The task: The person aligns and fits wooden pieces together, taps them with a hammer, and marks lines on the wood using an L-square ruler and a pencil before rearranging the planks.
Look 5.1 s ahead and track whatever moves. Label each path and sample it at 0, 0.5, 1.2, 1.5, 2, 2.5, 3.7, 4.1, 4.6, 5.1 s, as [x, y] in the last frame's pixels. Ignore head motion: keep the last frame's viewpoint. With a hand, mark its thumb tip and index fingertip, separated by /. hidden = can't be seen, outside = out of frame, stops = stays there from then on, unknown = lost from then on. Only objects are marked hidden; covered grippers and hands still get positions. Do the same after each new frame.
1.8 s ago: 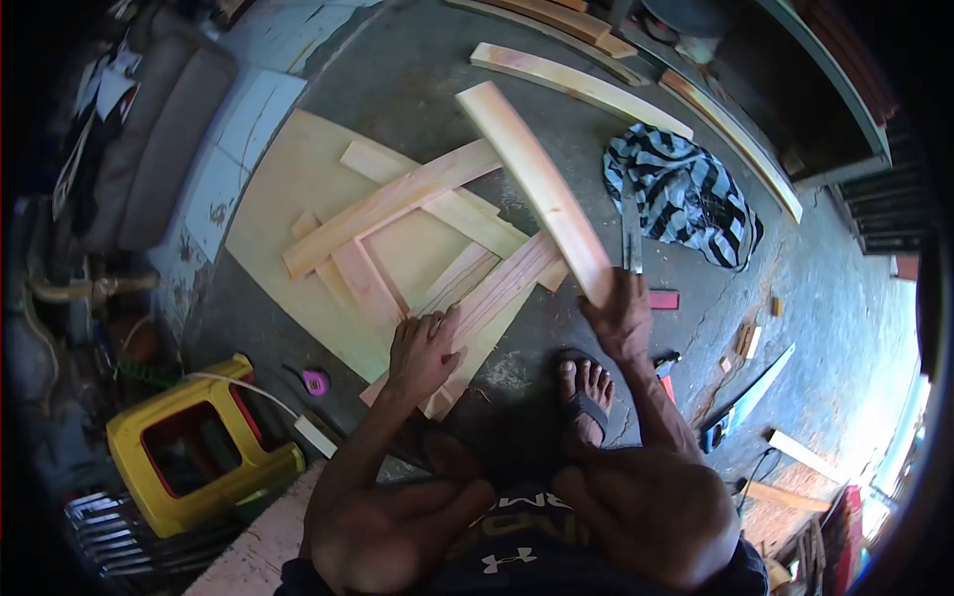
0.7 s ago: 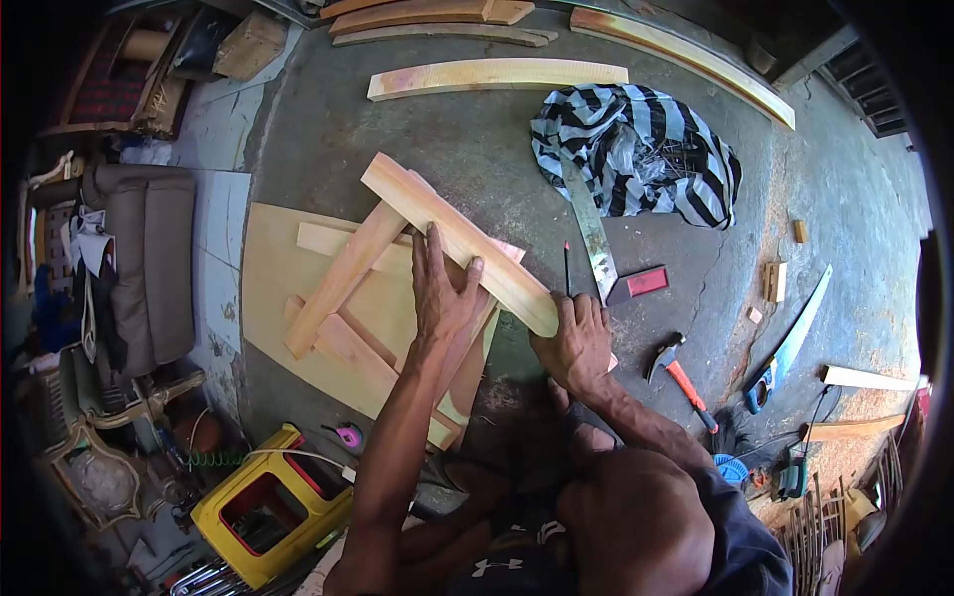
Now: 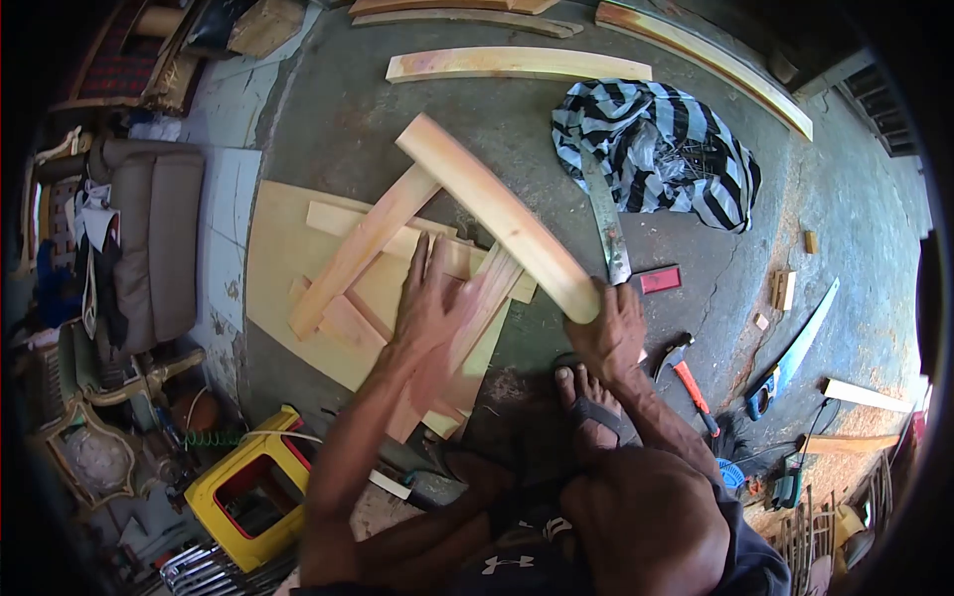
long loose wooden plank: [510, 223] [622, 180] [620, 203] [620, 203] [620, 203] [620, 203] [470, 248] [479, 256] stops
U-shaped pinkish wooden frame: [355, 328] [357, 350] [346, 350] [357, 351] [381, 332] [364, 334] [352, 336] stops
left hand: [467, 287]/[435, 236] [437, 424]/[385, 395] [386, 383]/[349, 364] [330, 387]/[316, 381] [389, 405]/[391, 397] [363, 406]/[367, 400] [446, 265]/[406, 221] [480, 268]/[438, 226] unknown
right hand: [575, 315]/[594, 278] [660, 275]/[690, 250] [613, 334]/[620, 306] [613, 351]/[612, 326] [614, 342]/[612, 320] [595, 340]/[597, 317] [518, 358]/[543, 311] [530, 365]/[551, 314] stops

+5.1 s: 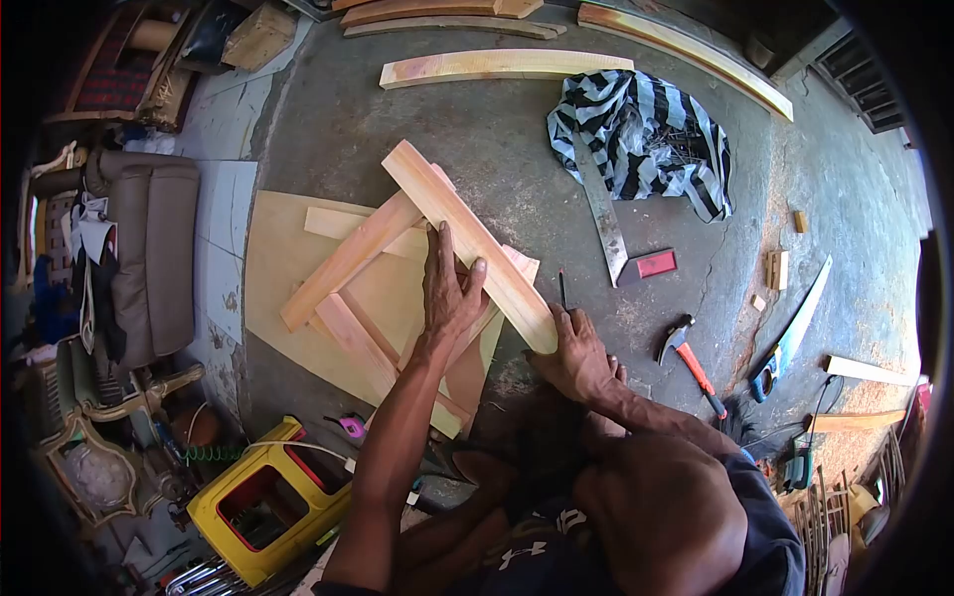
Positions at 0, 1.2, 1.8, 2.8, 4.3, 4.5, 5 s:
dark pencil: [562, 288] [562, 288] [562, 288] [445, 163] [521, 246] [519, 246] [541, 256]

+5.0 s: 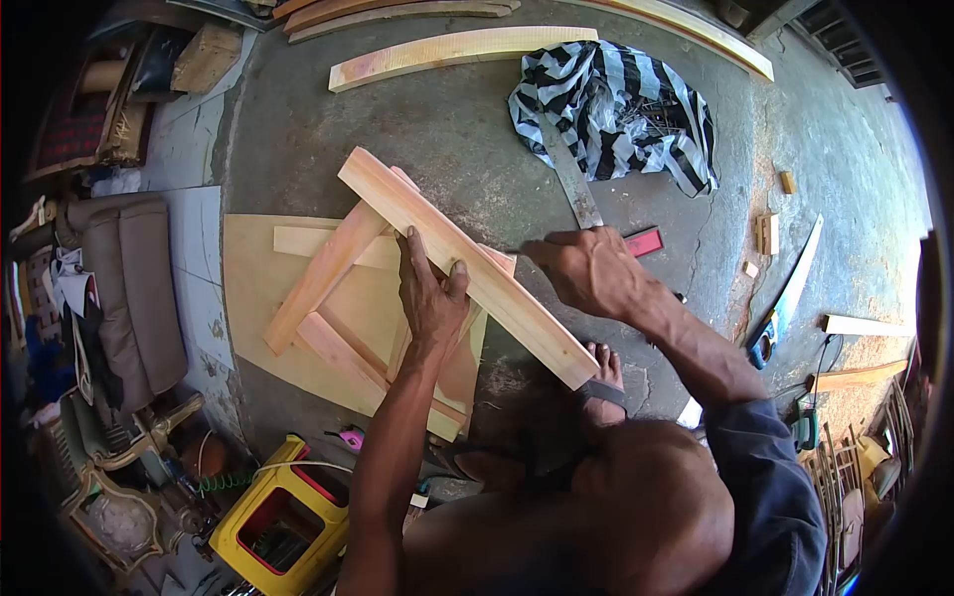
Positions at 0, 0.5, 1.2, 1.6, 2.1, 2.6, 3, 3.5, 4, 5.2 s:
dark pencil: [516, 253] [532, 266] [529, 263] [505, 263] [465, 212] [422, 184] [397, 166] [396, 169] [395, 171] [475, 235]
right hand: [547, 271]/[530, 254] [555, 308]/[538, 277] [538, 311]/[536, 272] [524, 265]/[503, 251] [501, 225]/[473, 210] [430, 178]/[436, 176] [416, 171]/[402, 163] [409, 174]/[401, 164] [414, 177]/[414, 174] [499, 238]/[484, 230]

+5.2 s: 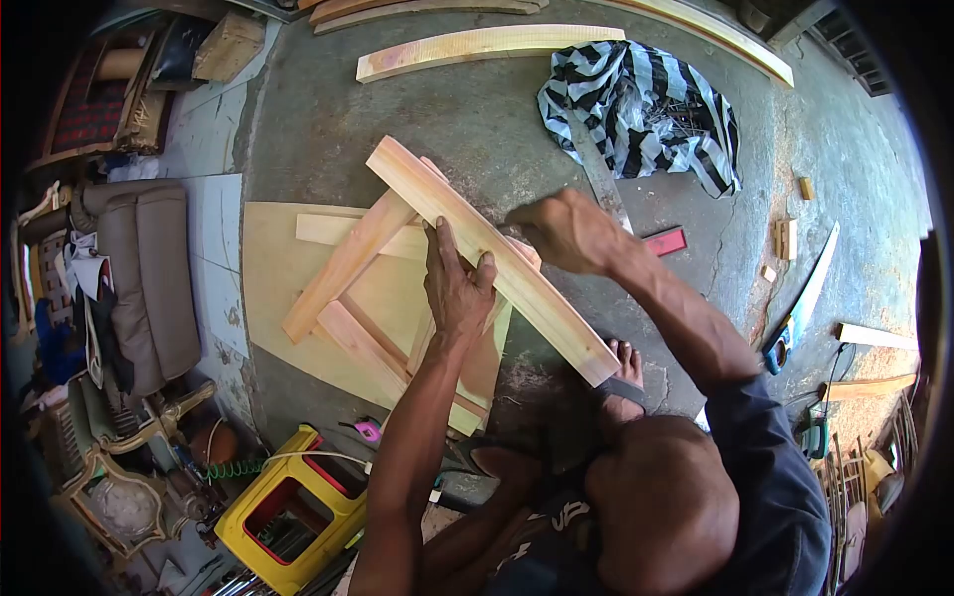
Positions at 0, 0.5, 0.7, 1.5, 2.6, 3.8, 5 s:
long loose wooden plank: [495, 256] [498, 256] [498, 256] [494, 254] [599, 220] [610, 233] [557, 165]
U-shaped pinkish wooden frame: [359, 343] [359, 343] [359, 343] [359, 343] [359, 355] [408, 343] [411, 337]
H-shaped pale wooden frame: [419, 343] [419, 343] [419, 343] [419, 343] [419, 343] [419, 343] [427, 316]
dark pencil: [505, 226] [521, 233] [545, 263] [538, 252] [692, 268] stops
left hand: [490, 256]/[439, 220] [491, 255]/[440, 219] [490, 255]/[439, 218] [486, 258]/[438, 220] [425, 430]/[381, 402] [366, 333]/[331, 322] [439, 376]/[381, 375]
right hand: [529, 230]/[514, 222] [553, 251]/[532, 235] [574, 265]/[548, 255] [570, 279]/[548, 262] [604, 331]/[610, 293] [572, 362]/[564, 340] [616, 258]/[631, 207]

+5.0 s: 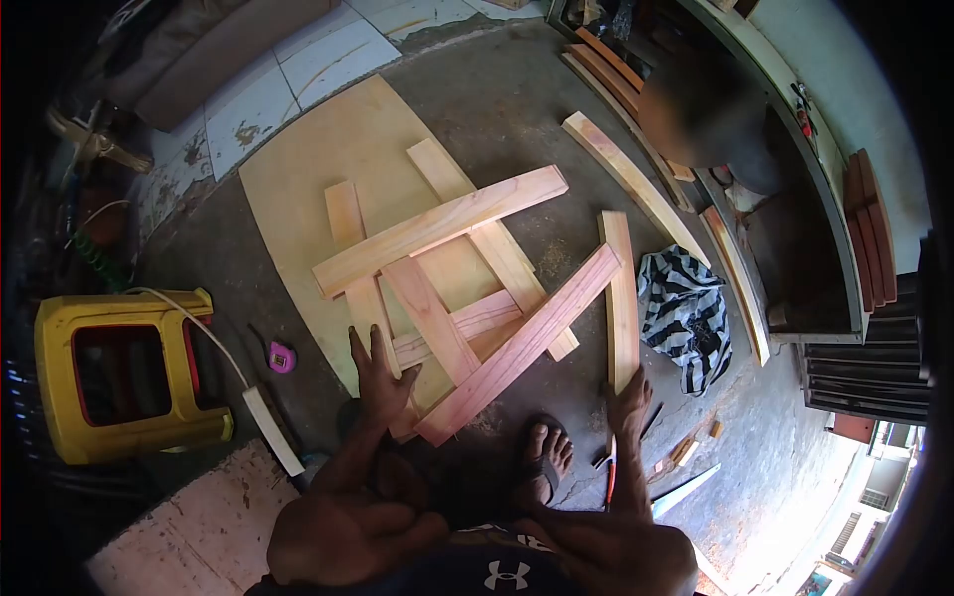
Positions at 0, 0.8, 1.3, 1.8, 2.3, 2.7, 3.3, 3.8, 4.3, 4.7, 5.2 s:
U-shaped pinkish wooden frame: [429, 319] [429, 319] [381, 187] [371, 229] [346, 283] [346, 259] [354, 302] stops
H-shaped pale wooden frame: [474, 317] [430, 227] [471, 177] stops
left hand: [418, 368]/[373, 325] [361, 251]/[354, 214] [375, 231]/[359, 254] [367, 269]/[353, 291] [341, 328]/[331, 344] [356, 284]/[327, 258] [366, 242]/[344, 210] stops
right hand: [606, 384]/[642, 362] [507, 303]/[515, 274] [522, 400]/[525, 381] stops

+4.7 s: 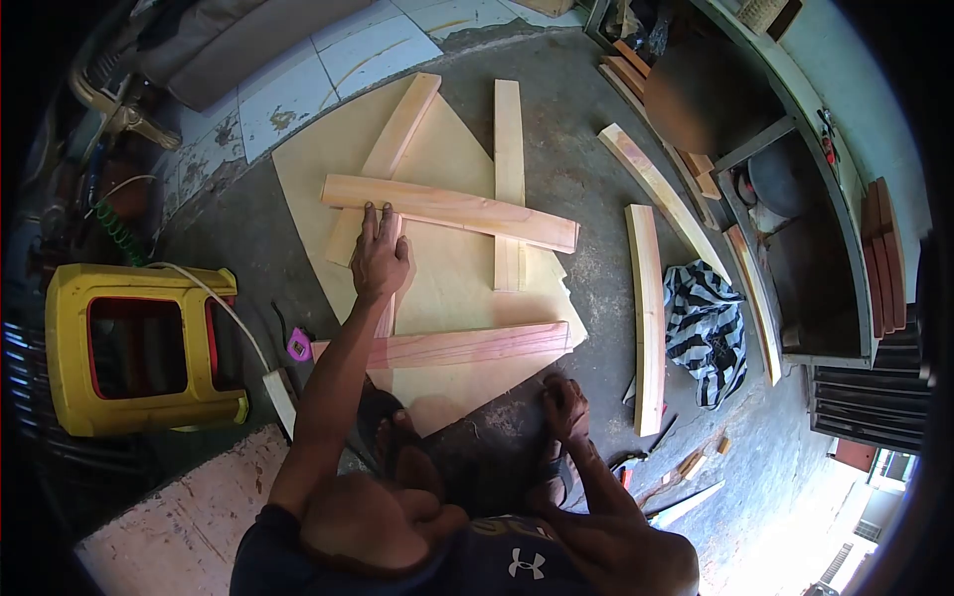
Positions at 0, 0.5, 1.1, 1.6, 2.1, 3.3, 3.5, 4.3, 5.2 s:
U-shaped pinkish wooden frame: [389, 295] [388, 295] [387, 295] [389, 296] [388, 296] [390, 293] [392, 292] [395, 249] [393, 269]
left hand: [400, 240]/[385, 204] [400, 240]/[385, 204] [399, 240]/[385, 204] [399, 239]/[385, 204] [400, 239]/[385, 204] [402, 239]/[388, 202] [402, 239]/[388, 202] [510, 241]/[514, 208] [501, 277]/[519, 243]
right hand: [547, 393]/[550, 382] [548, 395]/[550, 383] [548, 392]/[550, 383] [549, 393]/[550, 383] [548, 393]/[551, 382] [549, 396]/[550, 383] [549, 394]/[551, 383] [536, 381]/[552, 356] [527, 414]/[543, 397]

